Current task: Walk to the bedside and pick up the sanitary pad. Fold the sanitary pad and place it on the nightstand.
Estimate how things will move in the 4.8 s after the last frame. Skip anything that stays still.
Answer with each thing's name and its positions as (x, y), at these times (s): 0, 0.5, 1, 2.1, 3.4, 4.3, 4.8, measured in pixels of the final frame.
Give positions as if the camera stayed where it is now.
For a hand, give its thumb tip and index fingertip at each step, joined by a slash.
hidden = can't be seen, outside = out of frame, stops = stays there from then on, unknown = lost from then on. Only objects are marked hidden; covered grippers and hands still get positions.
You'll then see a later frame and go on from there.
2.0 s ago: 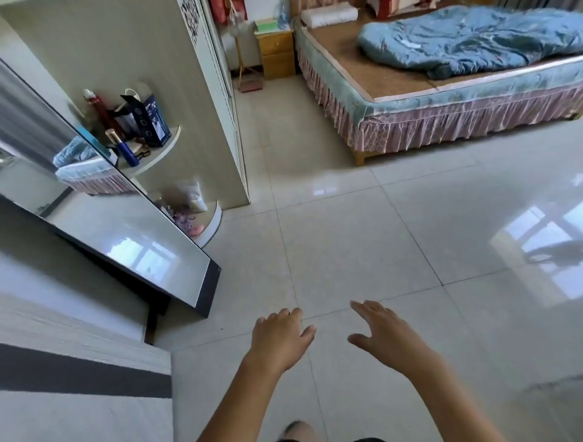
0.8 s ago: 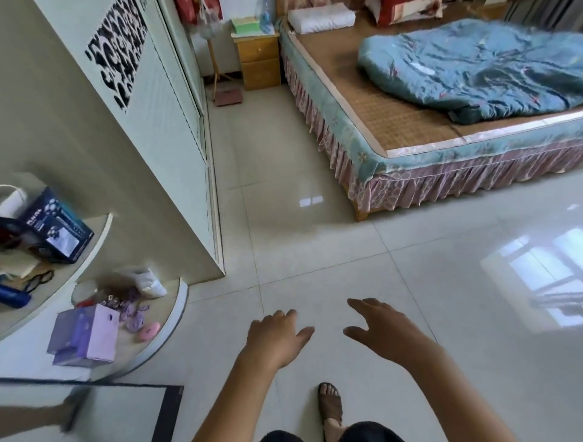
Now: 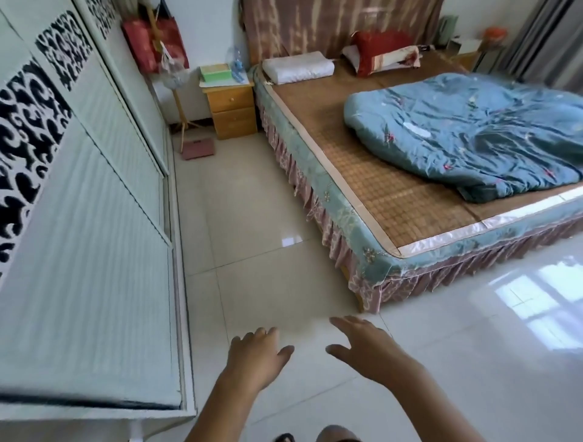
white sanitary pad with floral back: (417, 129) (417, 129) (417, 129) (417, 129) (417, 130) (394, 69) (327, 57)
left hand: (292, 342)/(277, 332) (307, 201)/(295, 205) (311, 139)/(303, 144) (376, 102)/(372, 106) (402, 133)/(405, 129) (390, 73)/(390, 73) (324, 57)/(324, 57)
right hand: (326, 343)/(329, 315) (332, 202)/(335, 195) (327, 139)/(329, 137) (380, 101)/(389, 103) (417, 131)/(420, 130) (395, 71)/(393, 74) (337, 62)/(339, 65)

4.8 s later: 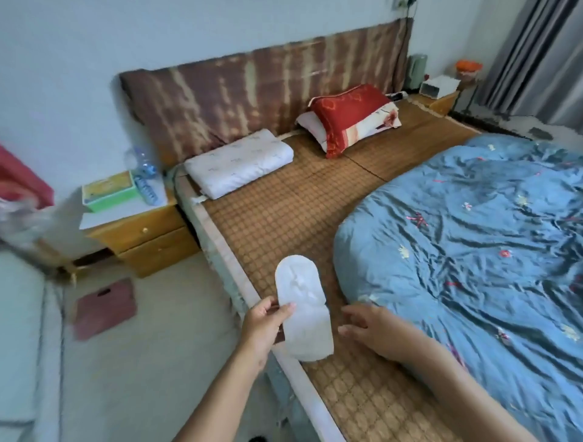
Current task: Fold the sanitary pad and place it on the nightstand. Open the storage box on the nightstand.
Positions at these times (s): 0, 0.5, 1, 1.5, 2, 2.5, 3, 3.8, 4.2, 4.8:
white sanitary pad with floral back: (304, 307) (85, 337) (23, 286) (33, 203) (44, 178) (63, 162) (68, 160) (97, 211) stops
left hand: (294, 305)/(293, 301) (71, 338)/(76, 342) (17, 291)/(20, 292) (26, 203)/(28, 204) (40, 180)/(41, 179) (61, 165)/(61, 163) (58, 162)/(61, 154) (94, 211)/(93, 215) (83, 212)/(83, 218) (79, 197)/(81, 199)
right hand: (337, 325)/(338, 307) (142, 329)/(152, 308) (77, 284)/(87, 264) (69, 201)/(76, 192) (58, 172)/(65, 173) (69, 159)/(71, 158) (81, 154)/(76, 154) (102, 208)/(107, 208) (112, 205)/(113, 204) (132, 181)/(136, 181)

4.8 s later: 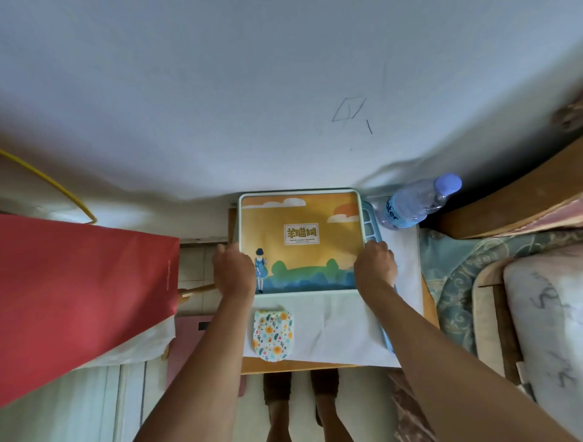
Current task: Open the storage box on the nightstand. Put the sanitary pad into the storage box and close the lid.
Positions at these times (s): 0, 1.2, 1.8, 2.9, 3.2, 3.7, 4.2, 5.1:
white sanitary pad with floral back: (272, 334) (272, 334) (272, 334) (272, 334) (272, 334) (275, 336) (310, 318) (333, 266)
yellow illustrated storage box lid: (302, 242) (296, 230) (314, 261) (421, 329) stops
left hand: (236, 254)/(238, 250) (269, 249)/(256, 243) (269, 295)/(247, 263) (372, 338)/(366, 318) (292, 333)/(293, 310) (266, 347)/(275, 313) (310, 316)/(305, 310) (354, 285)/(347, 283)
right hand: (371, 257)/(371, 247) (336, 264)/(348, 218) (383, 307)/(390, 256) (453, 369)/(479, 347) (430, 363)/(435, 336) (373, 355)/(372, 329) (379, 354)/(378, 329) (409, 348)/(409, 325)

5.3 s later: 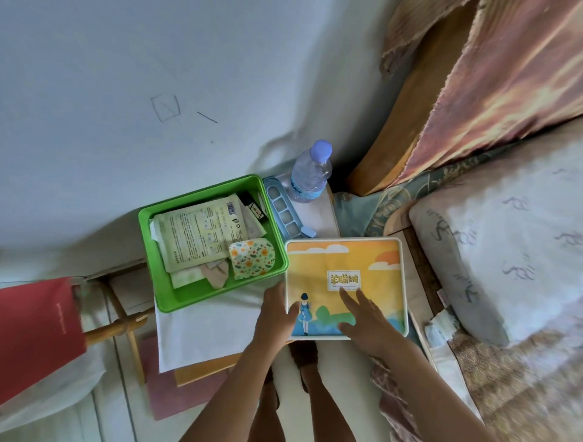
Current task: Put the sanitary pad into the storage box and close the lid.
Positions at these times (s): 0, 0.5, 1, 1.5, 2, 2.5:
yellow illustrated storage box lid: (345, 287) (354, 299) (308, 294) (220, 265) (215, 245) (218, 241)
left hand: (297, 300)/(287, 284) (313, 301)/(311, 290) (246, 299)/(237, 273) (157, 279)/(147, 275) (157, 258)/(143, 250) (148, 255)/(128, 251)
right hand: (339, 321)/(341, 285) (358, 331)/(364, 287) (358, 306)/(372, 265) (282, 274)/(281, 247) (276, 255)/(276, 233) (280, 231)/(286, 222)

